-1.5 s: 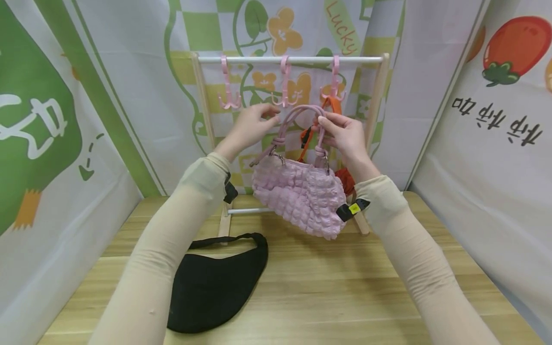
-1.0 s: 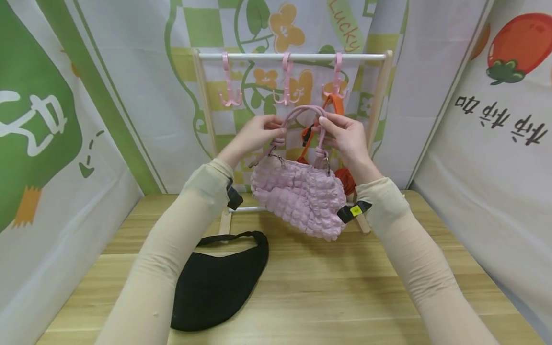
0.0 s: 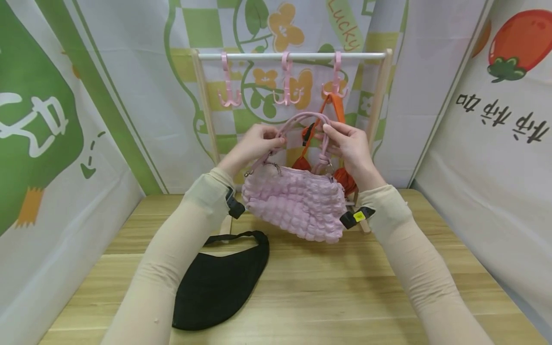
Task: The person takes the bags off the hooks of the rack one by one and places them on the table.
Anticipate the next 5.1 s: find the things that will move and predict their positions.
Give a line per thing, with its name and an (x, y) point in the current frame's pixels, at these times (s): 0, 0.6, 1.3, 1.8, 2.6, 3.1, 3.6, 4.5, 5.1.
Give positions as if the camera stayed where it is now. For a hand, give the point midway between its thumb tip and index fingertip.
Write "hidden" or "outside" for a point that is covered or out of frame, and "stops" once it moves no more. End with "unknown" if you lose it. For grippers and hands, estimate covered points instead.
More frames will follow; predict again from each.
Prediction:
left hand: (278, 143) (273, 139) (269, 140) (264, 136) (257, 136) (257, 139) (257, 139) (252, 141) (252, 146)
right hand: (314, 125) (315, 130) (314, 140) (311, 144) (316, 149) (319, 150) (319, 156) (317, 164) (322, 162)

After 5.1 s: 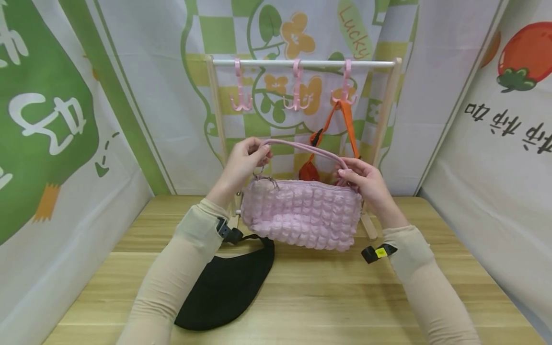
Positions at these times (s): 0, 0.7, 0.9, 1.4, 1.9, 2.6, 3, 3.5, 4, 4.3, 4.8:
pink quilted handbag: (301, 215) (303, 221) (303, 222) (304, 223) (304, 226) (305, 228) (307, 228) (310, 236) (311, 244) (311, 250) (310, 259)
left hand: (262, 149) (261, 158) (261, 160) (262, 165) (262, 175) (256, 181) (257, 179) (258, 183) (258, 188) (257, 195) (255, 201)
right hand: (331, 166) (333, 169) (334, 170) (336, 170) (337, 173) (340, 176) (342, 177) (344, 180) (344, 186) (344, 191) (342, 196)

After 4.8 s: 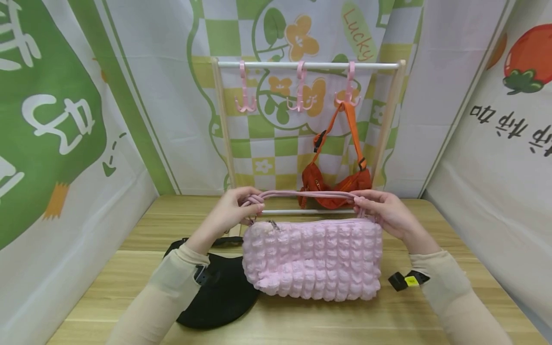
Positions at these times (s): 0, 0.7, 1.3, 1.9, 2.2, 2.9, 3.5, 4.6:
pink quilted handbag: (312, 260) (311, 269) (309, 270) (310, 272) (310, 274) (311, 277) (312, 279) (312, 281)
left hand: (259, 201) (257, 210) (257, 213) (257, 216) (256, 219) (256, 222) (257, 225) (254, 232)
right hand: (345, 197) (341, 207) (336, 211) (334, 216) (332, 218) (333, 223) (334, 226) (333, 232)

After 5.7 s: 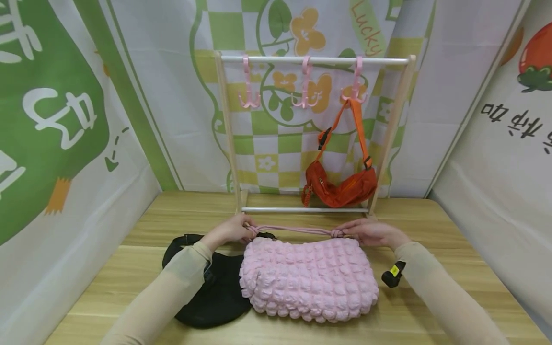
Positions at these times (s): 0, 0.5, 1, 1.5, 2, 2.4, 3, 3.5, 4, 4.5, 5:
left hand: (249, 231) (248, 233) (249, 234) (248, 234) (248, 234) (247, 234) (245, 233) (241, 227) (241, 217) (243, 206) (245, 196)
right hand: (329, 230) (329, 230) (329, 232) (329, 232) (331, 231) (333, 231) (339, 230) (341, 227) (345, 222) (347, 217) (351, 211)

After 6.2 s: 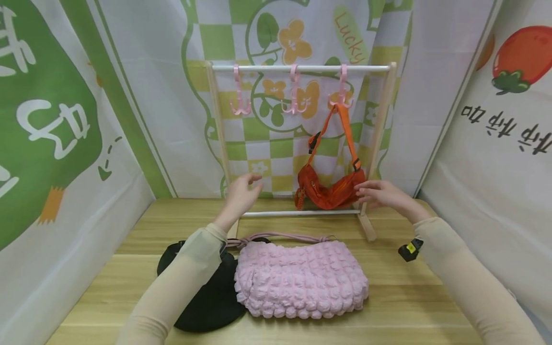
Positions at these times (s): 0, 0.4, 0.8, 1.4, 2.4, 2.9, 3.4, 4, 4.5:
left hand: (255, 180) (262, 174) (267, 170) (271, 164) (282, 153) (285, 150) (286, 147) (290, 142) (296, 140)
right hand: (348, 188) (352, 178) (354, 166) (355, 150) (354, 127) (355, 116) (355, 105) (356, 89) (354, 81)

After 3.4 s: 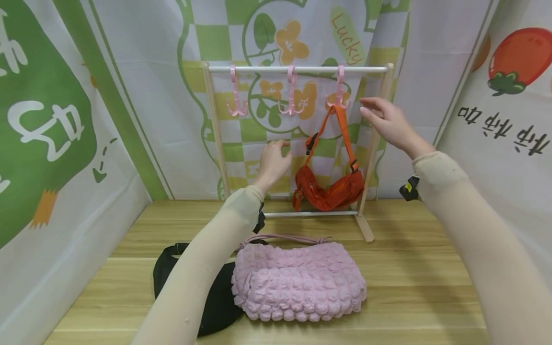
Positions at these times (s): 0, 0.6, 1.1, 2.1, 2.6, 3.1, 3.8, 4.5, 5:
left hand: (283, 148) (287, 143) (293, 141) (297, 142) (299, 144) (301, 146) (300, 148) (304, 149) (300, 157)
right hand: (352, 106) (353, 90) (351, 82) (341, 72) unknown

